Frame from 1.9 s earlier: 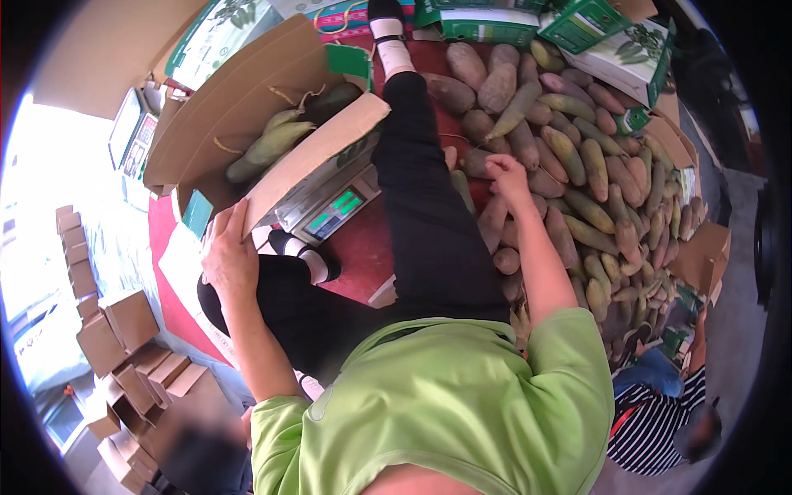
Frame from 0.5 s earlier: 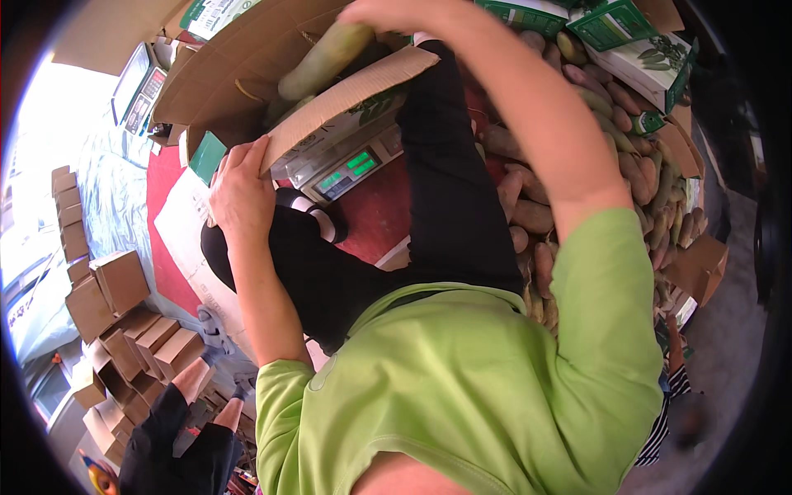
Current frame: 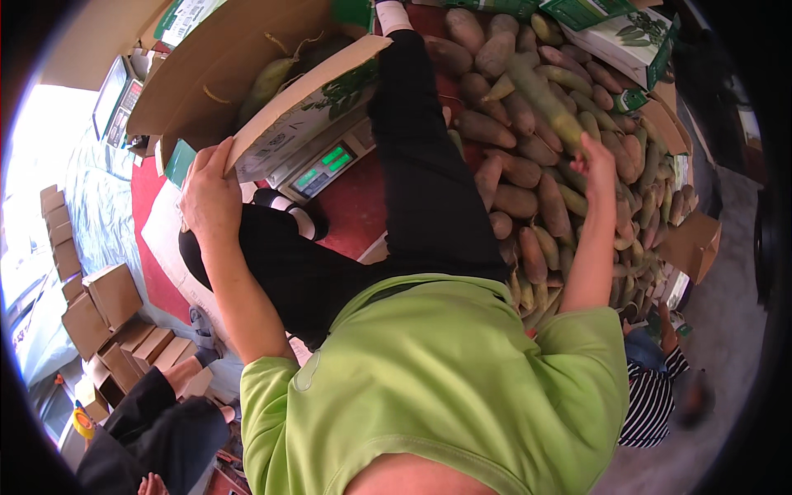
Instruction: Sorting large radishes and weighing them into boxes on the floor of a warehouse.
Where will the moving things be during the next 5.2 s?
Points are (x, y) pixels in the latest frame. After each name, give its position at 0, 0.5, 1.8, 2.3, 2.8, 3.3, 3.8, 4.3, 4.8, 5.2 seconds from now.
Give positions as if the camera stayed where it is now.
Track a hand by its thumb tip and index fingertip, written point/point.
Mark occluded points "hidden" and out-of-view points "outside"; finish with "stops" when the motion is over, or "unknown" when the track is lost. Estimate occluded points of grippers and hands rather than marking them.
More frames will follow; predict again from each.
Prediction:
green and white cardboard gift box: (262, 99) (211, 91) (123, 315) (184, 443) (224, 481) stops
green and white cardboard gift box: (588, 10) (588, 10) (588, 10) (588, 10) (588, 10) (588, 10) (588, 10) outside outside outside
long pale green radish: (542, 99) (511, 164) stops
left hand: (226, 166)/(230, 139) (226, 171)/(228, 145) (168, 319)/(168, 317) (246, 405)/(252, 406) (232, 396)/(236, 395) (184, 217)/(184, 203) (273, 147)/(273, 144) (271, 155)/(272, 151) (281, 151)/(282, 149) (283, 149)/(284, 145)
right hand: (584, 133)/(578, 142) (535, 124)/(536, 112) (110, 172)/(107, 160) (234, 324)/(229, 316) (207, 295)/(207, 286) (423, 19)/(419, 27) (562, 44)/(559, 44) (584, 2)/(599, 5) outside/(597, 2) (635, 53)/(635, 58)

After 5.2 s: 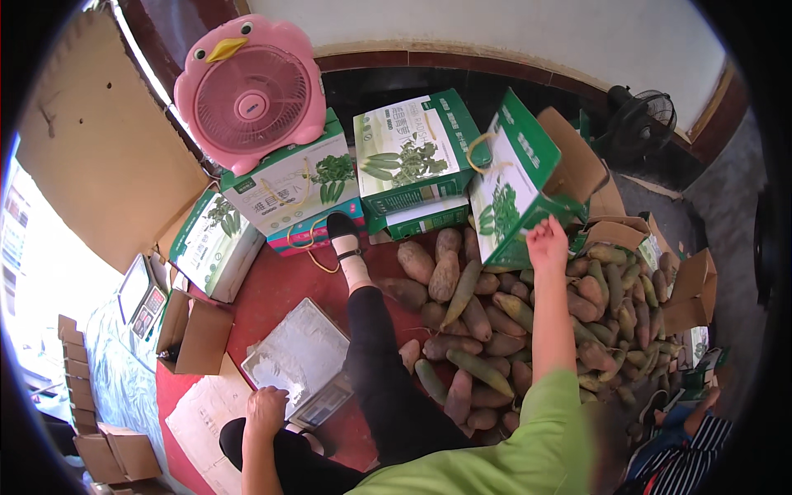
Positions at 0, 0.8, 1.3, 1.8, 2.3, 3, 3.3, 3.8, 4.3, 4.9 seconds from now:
green and white cardboard gift box: (532, 179) (505, 269) (219, 309) (249, 365) (251, 362) (268, 364) (258, 366) stops
long pale green radish: (480, 370) (480, 370) hidden hidden hidden (472, 364) (477, 361) (473, 360) (485, 323) (255, 351)
left hand: (286, 401)/(286, 397) (264, 408)/(263, 400) (244, 410)/(235, 399) (239, 416)/(212, 400) (235, 413)/(227, 398) (237, 411)/(237, 399) (243, 411)/(240, 405) stops
right hand: (549, 217)/(552, 220) (540, 315)/(532, 290) (307, 285)/(317, 298) (322, 294)/(322, 301) (434, 341)/(430, 339) (487, 385)/(495, 373) (495, 386)/(511, 365) (486, 391)/(497, 376) (509, 348)/(519, 328) (282, 343)/(269, 323)

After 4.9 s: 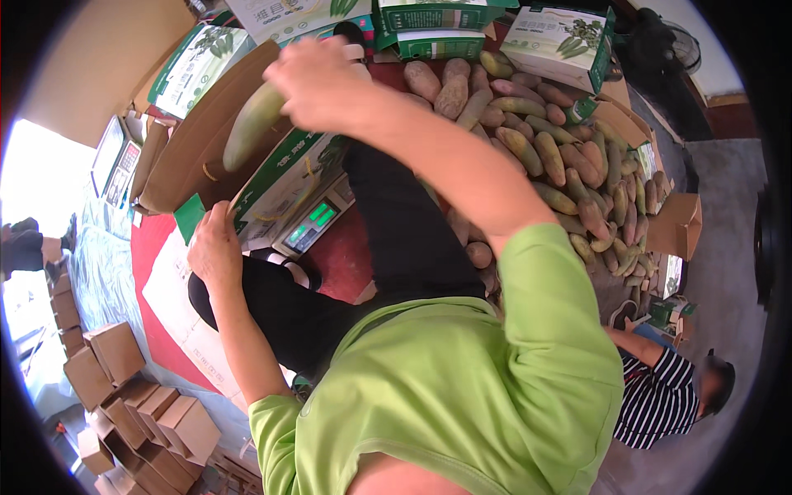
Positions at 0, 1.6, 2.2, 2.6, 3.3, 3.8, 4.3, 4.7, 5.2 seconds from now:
green and white cardboard gift box: (254, 148) (258, 153) (247, 159) (239, 157) (246, 160) (258, 158) (268, 147) (268, 150) (263, 152)
long pale green radish: (254, 124) hidden (280, 148) stops
thick brown radish: (479, 254) (478, 259) (490, 187) (368, 29) hidden hidden hidden hidden hidden
right hand: (292, 102)/(281, 79) (475, 258)/(473, 244) (500, 187)/(515, 168) (405, 31)/outside (292, 85)/(294, 68) (500, 184)/(503, 178) (521, 238)/(523, 233) (528, 239)/(546, 228) (518, 244)/(540, 236)

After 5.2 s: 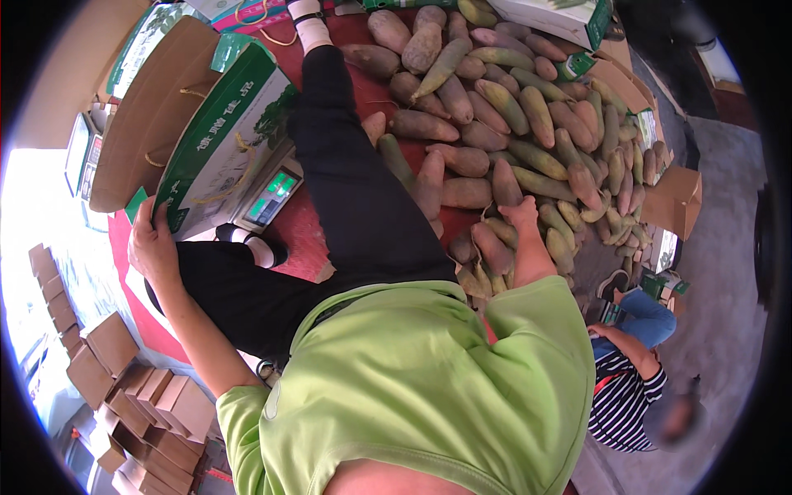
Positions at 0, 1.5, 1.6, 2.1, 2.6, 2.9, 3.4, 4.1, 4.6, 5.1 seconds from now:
green and white cardboard gift box: (198, 134) (161, 153) (160, 157) (180, 137) (193, 126) (198, 122) (189, 122) (177, 133) (177, 143) (182, 136)
tapered pinkish-brown radish: (505, 184) (186, 115) (189, 134) (221, 94) stops
slender dark green radish: (396, 163) (396, 163) (396, 163) (396, 163) (396, 163) (396, 163) (392, 162) (407, 127) outside hidden
left hand: (160, 205)/(156, 197) (179, 220)/(179, 220) (178, 221)/(178, 218) (169, 208)/(167, 204) (164, 204)/(159, 199) (162, 202)/(155, 200) (159, 207)/(153, 204) (166, 201)/(163, 199) stops
right hand: (500, 208)/(524, 199) (214, 119)/(206, 76) (214, 135)/(214, 100) (258, 29)/(249, 16) (447, 172)/(450, 169) (448, 191)/(454, 187) (389, 151)/(394, 126) (413, 145)/(424, 121) outside (300, 17)/(300, 5)

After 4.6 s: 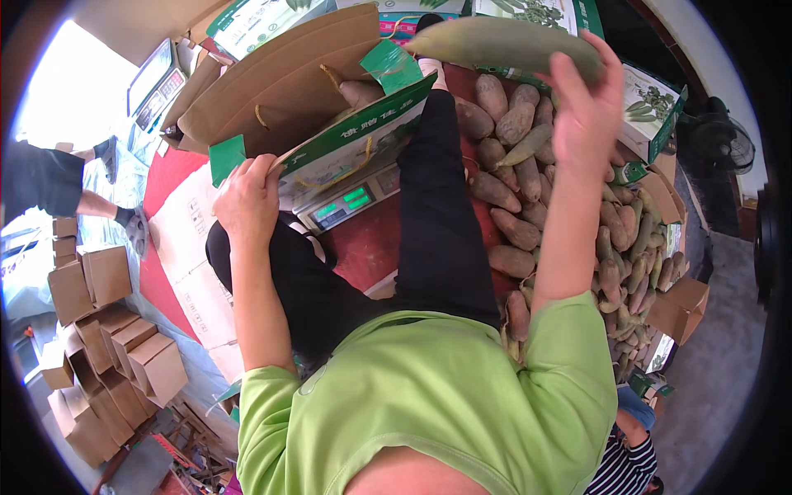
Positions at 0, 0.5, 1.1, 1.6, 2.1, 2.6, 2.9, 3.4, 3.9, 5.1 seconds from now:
slender dark green radish: (501, 45) hidden hidden hidden hidden hidden (327, 134) stops
olive green radish: hidden hidden hidden hidden (535, 284) (552, 292) (568, 212) (432, 17) (307, 126) (307, 126)
reddish-brown radish: (517, 316) (517, 316) (517, 316) (517, 316) (517, 316) (517, 316) (517, 316) (517, 316) (517, 316) (529, 288)
left hand: (277, 165)/(271, 163) (275, 165)/(269, 159) (264, 159)/(254, 149) (258, 159)/(249, 146) (265, 161)/(259, 153) (280, 167)/(274, 162) (281, 170)/(275, 165) (281, 169)/(276, 169) (276, 168)/(271, 163) (255, 162)/(244, 153)
right hand: (563, 57)/(581, 33) (481, 73)/(481, 61) (531, 267)/(533, 263) (511, 282)/(516, 282) (531, 282)/(530, 278) (571, 275)/(575, 267) (605, 215)/(605, 207) outside (434, 24)/(424, 17) (529, 286)/(545, 277)

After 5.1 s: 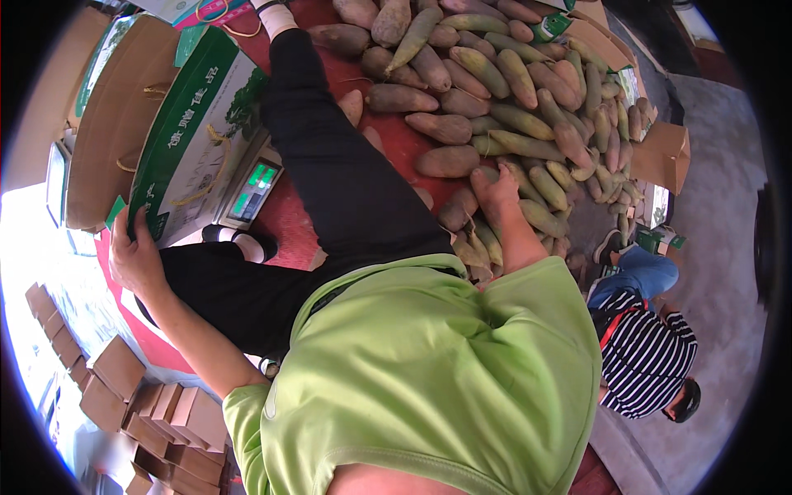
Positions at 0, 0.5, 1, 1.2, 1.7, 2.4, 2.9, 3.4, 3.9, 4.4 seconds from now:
green and white cardboard gift box: (167, 134) (159, 140) (141, 147) (137, 152) (131, 161) (152, 132) (167, 122) (160, 123) (142, 130) (133, 140)
reddish-brown radish: (486, 184) (483, 183) (450, 86) outside (101, 118) hidden hidden hidden (203, 133) (203, 133)
left hand: (136, 210)/(126, 207) (145, 204)/(140, 202) (154, 213)/(151, 213) (158, 216)/(154, 213) (161, 219)/(157, 216) (147, 211)/(140, 212) (130, 215)/(127, 217) (113, 231)/(118, 231) (119, 226)/(124, 231) (136, 218)/(132, 224)
right hand: (486, 182)/(501, 166) (477, 193)/(488, 174) (462, 87)/(482, 57) outside (132, 108)/(105, 81) (391, 17)/outside (453, 139)/(454, 134) (415, 75)/(420, 77) (415, 59)/(423, 66) (438, 65)/(438, 71)

